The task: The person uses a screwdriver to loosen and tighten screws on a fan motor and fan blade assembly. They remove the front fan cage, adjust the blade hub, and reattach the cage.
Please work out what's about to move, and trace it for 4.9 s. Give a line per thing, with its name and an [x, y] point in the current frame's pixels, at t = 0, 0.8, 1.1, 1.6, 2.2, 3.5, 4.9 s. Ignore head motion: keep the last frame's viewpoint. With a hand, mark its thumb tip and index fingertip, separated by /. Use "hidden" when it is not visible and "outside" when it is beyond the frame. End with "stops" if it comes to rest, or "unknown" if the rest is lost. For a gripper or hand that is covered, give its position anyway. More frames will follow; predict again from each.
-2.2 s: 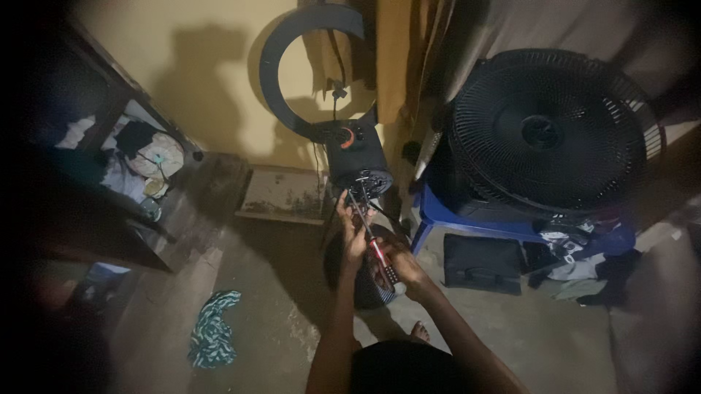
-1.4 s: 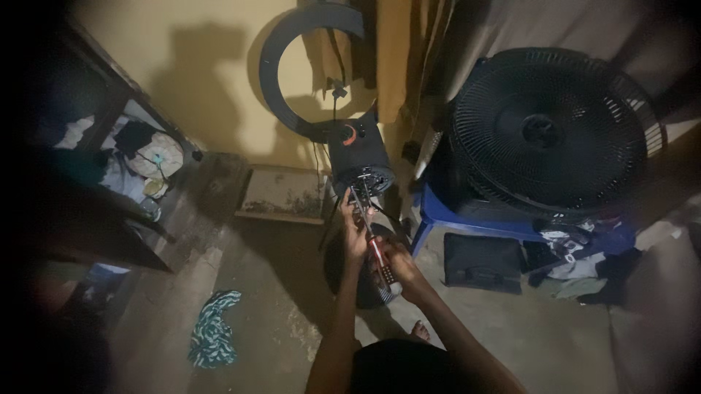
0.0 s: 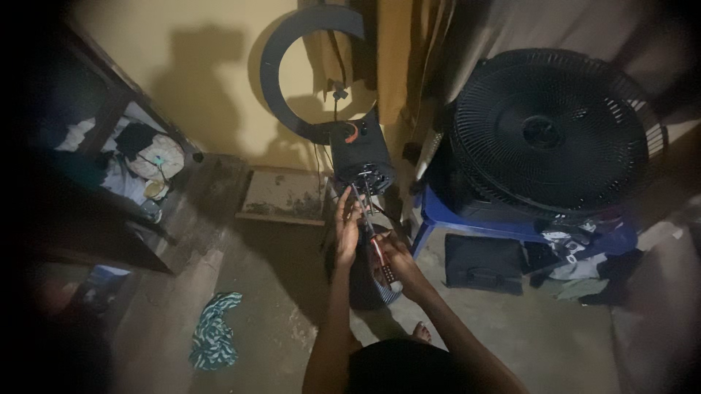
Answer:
right hand: [383, 238]/[378, 245] [371, 239]/[368, 239] [374, 239]/[364, 247] [379, 244]/[381, 245] [379, 243]/[365, 252] [388, 246]/[373, 250] [383, 242]/[368, 247]

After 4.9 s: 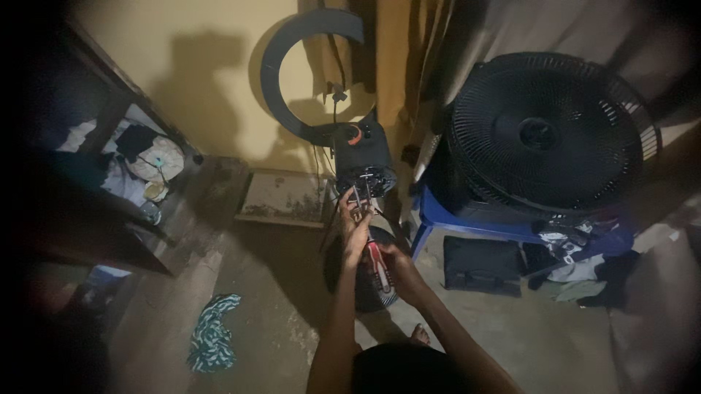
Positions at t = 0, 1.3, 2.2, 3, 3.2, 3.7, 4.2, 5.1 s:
right hand: [383, 245]/[368, 250] [384, 251]/[372, 255] [371, 257]/[365, 253] [381, 252]/[370, 251] [374, 257]/[372, 242] [375, 254]/[373, 237] [373, 254]/[371, 238] [385, 254]/[373, 258]

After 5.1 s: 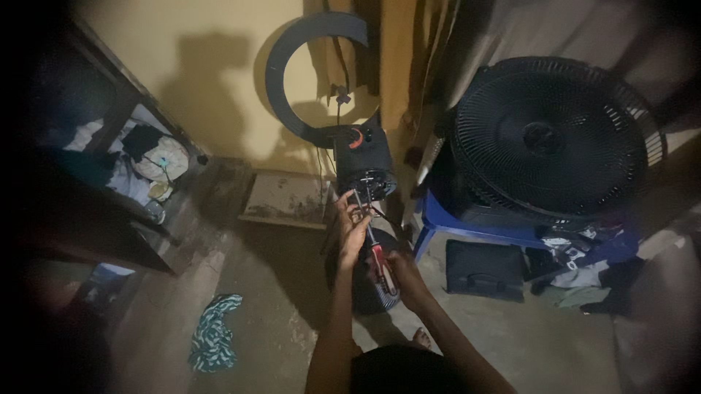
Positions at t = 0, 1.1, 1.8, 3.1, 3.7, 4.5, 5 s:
right hand: [387, 256]/[375, 260] [373, 258]/[372, 260] [384, 251]/[367, 257] [378, 251]/[371, 258] [384, 250]/[371, 255] stops

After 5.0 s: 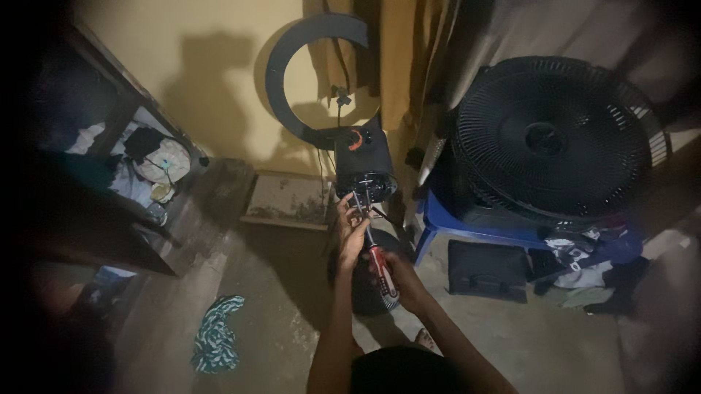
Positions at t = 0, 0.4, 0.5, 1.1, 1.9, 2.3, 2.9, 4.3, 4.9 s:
left hand: [372, 216]/[353, 194] [372, 216]/[354, 194] [372, 217]/[355, 196] [372, 216]/[353, 195] [373, 217]/[355, 196] [369, 215]/[351, 192] [368, 203]/[362, 189] stops
right hand: [384, 251]/[368, 255] [383, 253]/[370, 259] [375, 255]/[372, 266] [378, 251]/[373, 263] [381, 252]/[371, 259] [379, 255]/[375, 258] [388, 254]/[382, 254] [384, 249]/[384, 253] [388, 251]/[387, 246]

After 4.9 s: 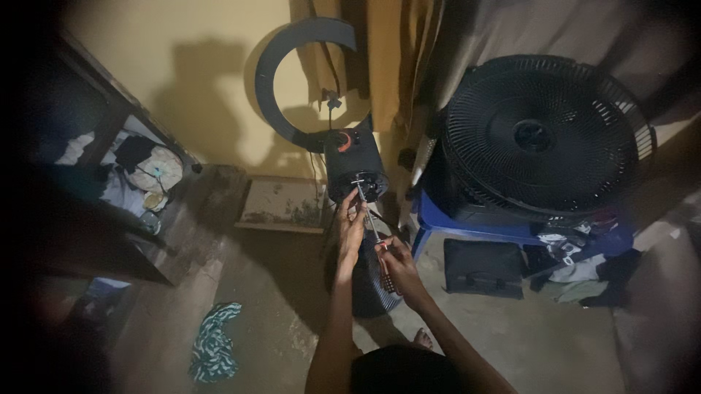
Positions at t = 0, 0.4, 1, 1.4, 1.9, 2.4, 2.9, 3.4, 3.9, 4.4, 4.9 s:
right hand: [383, 250]/[383, 244] [381, 244]/[381, 248] [386, 240]/[373, 244] [385, 240]/[380, 243] [388, 245]/[394, 238] [390, 249]/[393, 242] [388, 239]/[374, 245] [393, 238]/[375, 248] [382, 240]/[371, 245] [384, 236]/[371, 243] [388, 238]/[366, 249]

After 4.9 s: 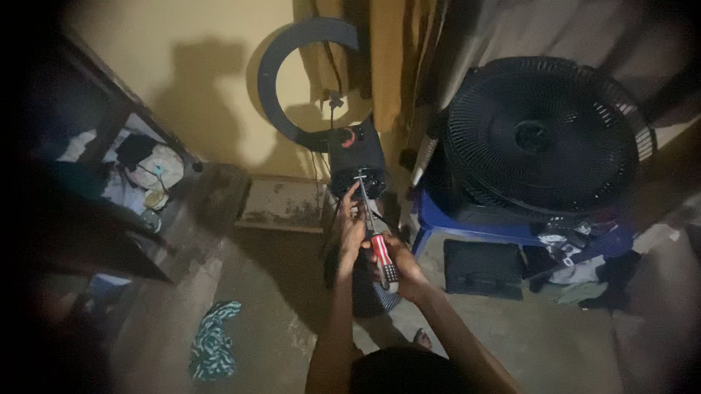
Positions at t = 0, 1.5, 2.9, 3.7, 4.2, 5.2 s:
screwdriver with stars-and-stripes handle: [377, 241] [375, 240] [379, 239] [384, 229] stops
right hand: [388, 236]/[366, 247] [385, 241]/[369, 237] [391, 239]/[376, 235] [388, 246]/[385, 221] [398, 242]/[387, 225] [396, 236]/[383, 235]

